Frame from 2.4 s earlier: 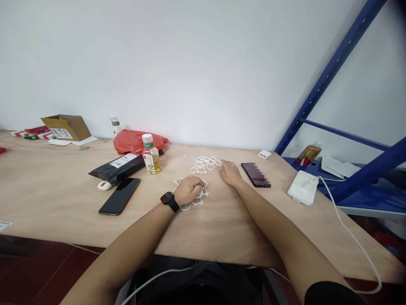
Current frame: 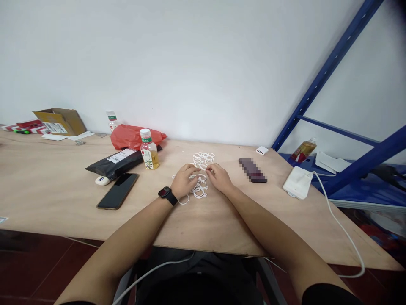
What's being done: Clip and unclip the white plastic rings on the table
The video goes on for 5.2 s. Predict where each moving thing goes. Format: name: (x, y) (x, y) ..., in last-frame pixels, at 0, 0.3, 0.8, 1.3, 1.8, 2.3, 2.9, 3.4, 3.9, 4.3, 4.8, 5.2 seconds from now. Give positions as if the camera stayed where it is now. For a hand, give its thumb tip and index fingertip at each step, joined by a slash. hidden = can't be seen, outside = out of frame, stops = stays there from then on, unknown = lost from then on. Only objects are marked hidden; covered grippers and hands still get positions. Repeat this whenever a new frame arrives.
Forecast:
white plastic ring: hidden hidden hidden hidden (209, 164) (197, 170) (202, 173) stops
left hand: (197, 176)/(201, 170) (198, 172)/(200, 171) (201, 175)/(202, 177) (200, 174)/(200, 174) (200, 174)/(200, 173) (196, 168)/(196, 173) (199, 174)/(200, 176) (201, 174)/(200, 179) (200, 174)/(197, 180) (202, 176)/(198, 182) (203, 176)/(199, 182) (204, 177)/(202, 178)
right hand: (208, 170)/(205, 171) (203, 175)/(198, 172) (205, 174)/(200, 173) (207, 169)/(204, 161) (210, 170)/(206, 168) (203, 176)/(197, 172) (205, 176)/(200, 175) (204, 178)/(202, 179) (204, 177)/(203, 178) (206, 176)/(203, 177) (207, 176)/(203, 177) (209, 174)/(203, 176)

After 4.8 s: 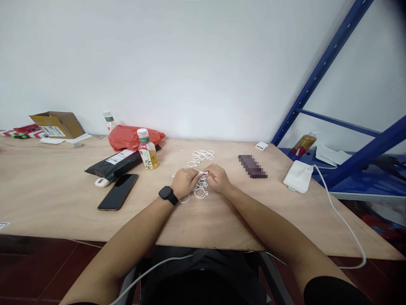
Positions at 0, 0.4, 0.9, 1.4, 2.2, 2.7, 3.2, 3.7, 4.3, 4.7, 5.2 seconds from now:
white plastic ring: (192, 164) (192, 164) (190, 167) (188, 170) (202, 170) (201, 172) (202, 174) (202, 174) (211, 179) (211, 179) hidden
white plastic ring: hidden hidden hidden hidden hidden hidden hidden hidden (209, 156) (210, 163) (195, 166)
left hand: (202, 174)/(199, 180) (203, 175)/(201, 176) (197, 171)/(194, 175) (187, 171)/(189, 173) (199, 172)/(199, 172) (201, 173)/(201, 175) (202, 175)/(201, 179) (202, 175)/(201, 178) (196, 171)/(195, 172) (199, 175)/(196, 179) (193, 167)/(191, 167)
right hand: (207, 174)/(203, 175) (208, 172)/(202, 174) (204, 172)/(201, 168) (205, 172)/(201, 171) (205, 170)/(201, 165) (204, 174)/(198, 170) (205, 173)/(197, 171) (206, 172)/(198, 171) (210, 160)/(207, 153) (213, 165)/(209, 161) (198, 165)/(192, 163)

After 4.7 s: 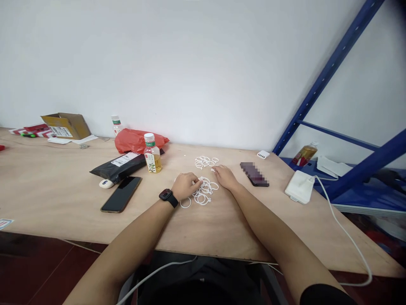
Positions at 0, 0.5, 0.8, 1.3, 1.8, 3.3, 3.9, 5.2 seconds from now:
white plastic ring: (213, 169) (198, 171) (201, 172) (199, 175) hidden hidden hidden hidden
white plastic ring: hidden hidden hidden hidden (209, 166) (200, 172) (197, 176) hidden
left hand: (202, 181)/(199, 185) (196, 172)/(195, 172) (199, 174)/(201, 170) (195, 177)/(199, 176) (196, 180)/(200, 183) (199, 174)/(201, 168) (190, 175)/(196, 175) (192, 177)/(198, 179)
right hand: (216, 171)/(212, 167) (202, 170)/(196, 168) (204, 170)/(200, 170) (203, 171)/(199, 171) (209, 174)/(208, 167) (202, 175)/(197, 173) (200, 176)/(197, 171) (208, 172)/(207, 170)

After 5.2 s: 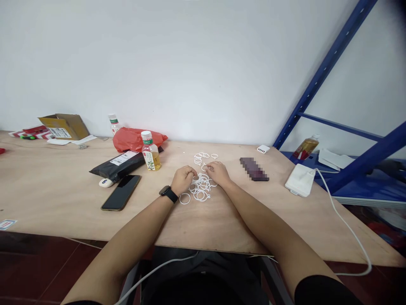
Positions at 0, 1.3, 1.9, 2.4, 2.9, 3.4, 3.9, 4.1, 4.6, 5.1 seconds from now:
white plastic ring: (205, 167) (197, 170) (198, 171) hidden hidden hidden hidden hidden hidden hidden
white plastic ring: hidden hidden hidden (198, 161) (198, 161) (201, 168) (205, 168) hidden hidden hidden
white plastic ring: hidden hidden hidden hidden hidden hidden hidden (206, 160) (196, 171) (200, 170)
left hand: (190, 174)/(196, 176) (195, 172)/(199, 171) (196, 172)/(200, 170) (193, 174)/(198, 174) (198, 177)/(199, 178) (199, 176)/(199, 176) (198, 175)/(198, 176) (197, 174)/(198, 169) (196, 169)/(196, 176) (199, 171)/(198, 179)
right hand: (207, 168)/(206, 166) (199, 173)/(196, 173) (199, 173)/(197, 173) (203, 171)/(202, 163) (203, 171)/(198, 168) (201, 171)/(199, 170) (208, 170)/(206, 169) (207, 164)/(205, 164) (200, 171)/(196, 166) (203, 170)/(200, 172)

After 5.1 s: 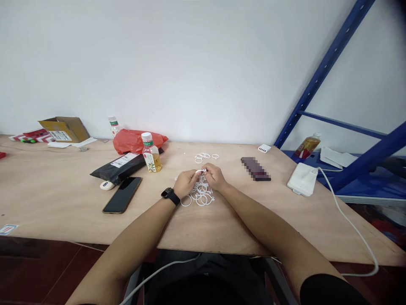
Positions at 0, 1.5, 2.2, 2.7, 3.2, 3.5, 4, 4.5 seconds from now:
white plastic ring: (216, 156) (204, 173) (205, 174) (205, 175) (203, 172) hidden hidden hidden
white plastic ring: hidden hidden hidden hidden (197, 160) (199, 160) (200, 165) (200, 170)
left hand: (200, 171)/(199, 180) (202, 173)/(202, 174) (202, 173)/(201, 177) (204, 177)/(202, 180) (203, 175)/(200, 180) (206, 180)/(201, 181) (198, 170)/(198, 166) (199, 171)/(200, 175)
right hand: (204, 171)/(201, 173) (204, 173)/(201, 170) (207, 174)/(201, 173) (209, 175)/(202, 175) (210, 162)/(205, 158) (201, 165)/(199, 160) (205, 169)/(201, 169) (204, 171)/(199, 165)

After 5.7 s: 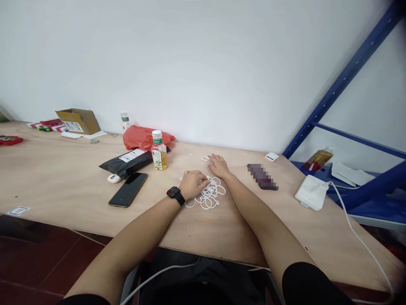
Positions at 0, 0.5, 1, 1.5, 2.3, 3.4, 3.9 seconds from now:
white plastic ring: (206, 158) (213, 169) (218, 175) (214, 179) stops
right hand: (209, 163)/(207, 156) (217, 172)/(215, 171) (222, 178)/(220, 178) (216, 179)/(214, 177) (217, 182)/(212, 181) (218, 183)/(212, 183) (223, 176)/(217, 173)

